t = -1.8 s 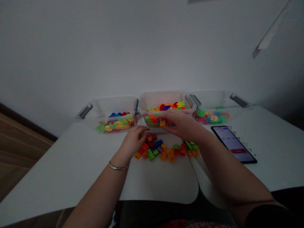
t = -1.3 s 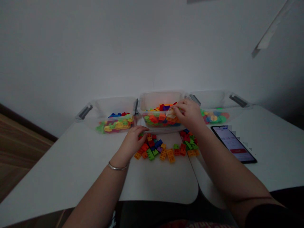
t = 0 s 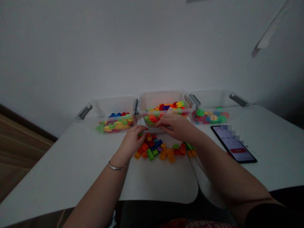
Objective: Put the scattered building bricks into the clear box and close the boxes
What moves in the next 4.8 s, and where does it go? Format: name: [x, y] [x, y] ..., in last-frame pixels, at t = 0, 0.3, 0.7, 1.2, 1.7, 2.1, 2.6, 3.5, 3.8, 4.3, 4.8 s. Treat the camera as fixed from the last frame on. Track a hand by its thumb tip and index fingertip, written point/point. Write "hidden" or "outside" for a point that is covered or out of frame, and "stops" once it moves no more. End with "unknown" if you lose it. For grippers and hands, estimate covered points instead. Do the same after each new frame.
small red brick: [154, 137] [156, 136] [158, 136] [161, 137] [177, 105] hidden hidden hidden hidden hidden hidden
red brick: hidden hidden hidden hidden hidden hidden hidden hidden [154, 140] [172, 104] [171, 109]
right hand: [161, 127]/[156, 129] [157, 136]/[150, 138] [160, 136]/[158, 139] [163, 137]/[161, 140] [179, 104]/[173, 105] [176, 108]/[175, 112] [174, 107]/[170, 105] [154, 145]/[146, 144] [154, 143]/[152, 144] [174, 108]/[166, 110] [172, 110]/[170, 109]

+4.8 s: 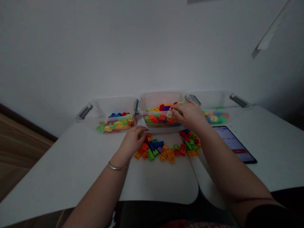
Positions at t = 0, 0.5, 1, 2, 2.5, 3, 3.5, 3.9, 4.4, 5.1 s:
large blue brick: [159, 144] [159, 144] [160, 143] [160, 136] [177, 99] [165, 113] [161, 113] [156, 113] stops
small teal brick: hidden hidden hidden hidden [154, 139] [154, 139] [154, 139] [154, 139] [155, 139] [161, 138]
right hand: [173, 110]/[170, 109] [169, 112]/[165, 109] [161, 143]/[159, 144] [162, 138]/[157, 136] [181, 105]/[179, 105] [167, 119]/[163, 110] [164, 123]/[160, 109] [168, 116]/[161, 109] [157, 139]/[154, 140] [162, 139]/[159, 141]

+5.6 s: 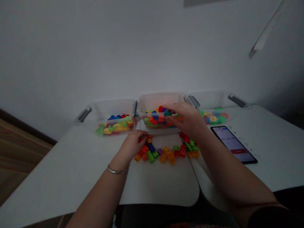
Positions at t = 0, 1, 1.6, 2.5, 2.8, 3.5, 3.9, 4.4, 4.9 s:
orange brick: [150, 137] [150, 137] [150, 138] [162, 132] [166, 125] [177, 104] [170, 111] [169, 113] hidden
left hand: [145, 138]/[149, 137] [145, 138]/[149, 137] [143, 135]/[145, 135] [147, 137]/[149, 138] [149, 139]/[152, 138] [150, 142]/[151, 140] stops
right hand: [167, 116]/[161, 108] [176, 106]/[173, 103] [156, 139]/[146, 138] [167, 135]/[163, 139] [168, 135]/[164, 138] [176, 105]/[174, 98] [169, 110]/[168, 108] [168, 114]/[169, 112] [169, 114]/[168, 102]

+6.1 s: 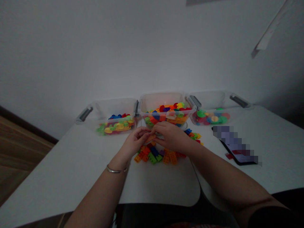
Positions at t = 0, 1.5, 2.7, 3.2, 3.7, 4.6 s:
long orange brick: [152, 138] [171, 109] [168, 109] stops
lime green brick: hidden [144, 138] [153, 134] [152, 133] [176, 102] [172, 108]
left hand: [151, 134]/[151, 132] [139, 138]/[143, 138] [149, 136]/[150, 137] [146, 135]/[146, 133] [141, 136]/[142, 136] [145, 141]/[146, 140]
right hand: [152, 138]/[152, 137] [175, 110]/[176, 111] [153, 137]/[151, 131] [158, 134]/[155, 132] [181, 106]/[177, 105] [172, 112]/[175, 107]

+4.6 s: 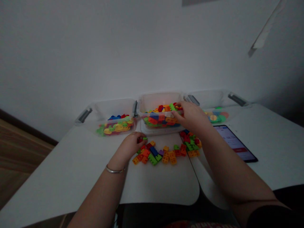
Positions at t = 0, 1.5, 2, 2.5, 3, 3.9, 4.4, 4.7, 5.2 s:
lime green brick: [145, 139] [153, 134] [161, 119] [180, 108] stops
red square brick: hidden hidden [150, 136] [148, 136] [147, 135] [153, 132] [152, 132] [164, 114] [182, 105]
left hand: [145, 141]/[146, 139] [153, 139]/[151, 130] [151, 136]/[150, 129] [150, 135]/[148, 130] [149, 134]/[148, 130] [152, 135]/[147, 120] [151, 135]/[149, 123] [152, 142]/[152, 133] [153, 157]/[155, 135]
right hand: [173, 111]/[175, 107] [154, 136]/[149, 132] [163, 122]/[159, 121] [176, 108]/[174, 106] [173, 111]/[171, 104] [153, 138]/[150, 132] [153, 136]/[150, 131] [165, 118]/[163, 113] [183, 105]/[181, 104]

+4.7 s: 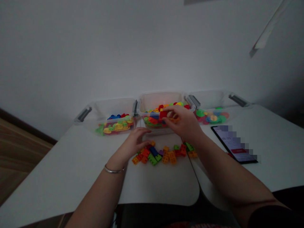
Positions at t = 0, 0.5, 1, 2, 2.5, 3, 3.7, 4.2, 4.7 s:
red square brick: [163, 115] [182, 105] [182, 109] [188, 107] stops
small blue brick: hidden hidden hidden [138, 145] [139, 145] [142, 140] [144, 137] [146, 140] hidden
bunch of colorful bricks: [153, 155] [153, 155] [153, 155] [155, 154] [157, 149] [159, 147] [162, 150] stops
left hand: [151, 142]/[151, 133] [152, 157]/[154, 135] [154, 148]/[155, 135] [135, 124]/[139, 127] [133, 124]/[136, 125] [133, 124]/[135, 126] [145, 137]/[145, 135] [146, 143]/[152, 138] [147, 139]/[151, 136]
right hand: [164, 118]/[162, 113] [182, 105]/[180, 104] [181, 106]/[180, 111] [145, 161]/[139, 150] [143, 177]/[131, 161] [142, 171]/[137, 150] [167, 136]/[164, 138] stops

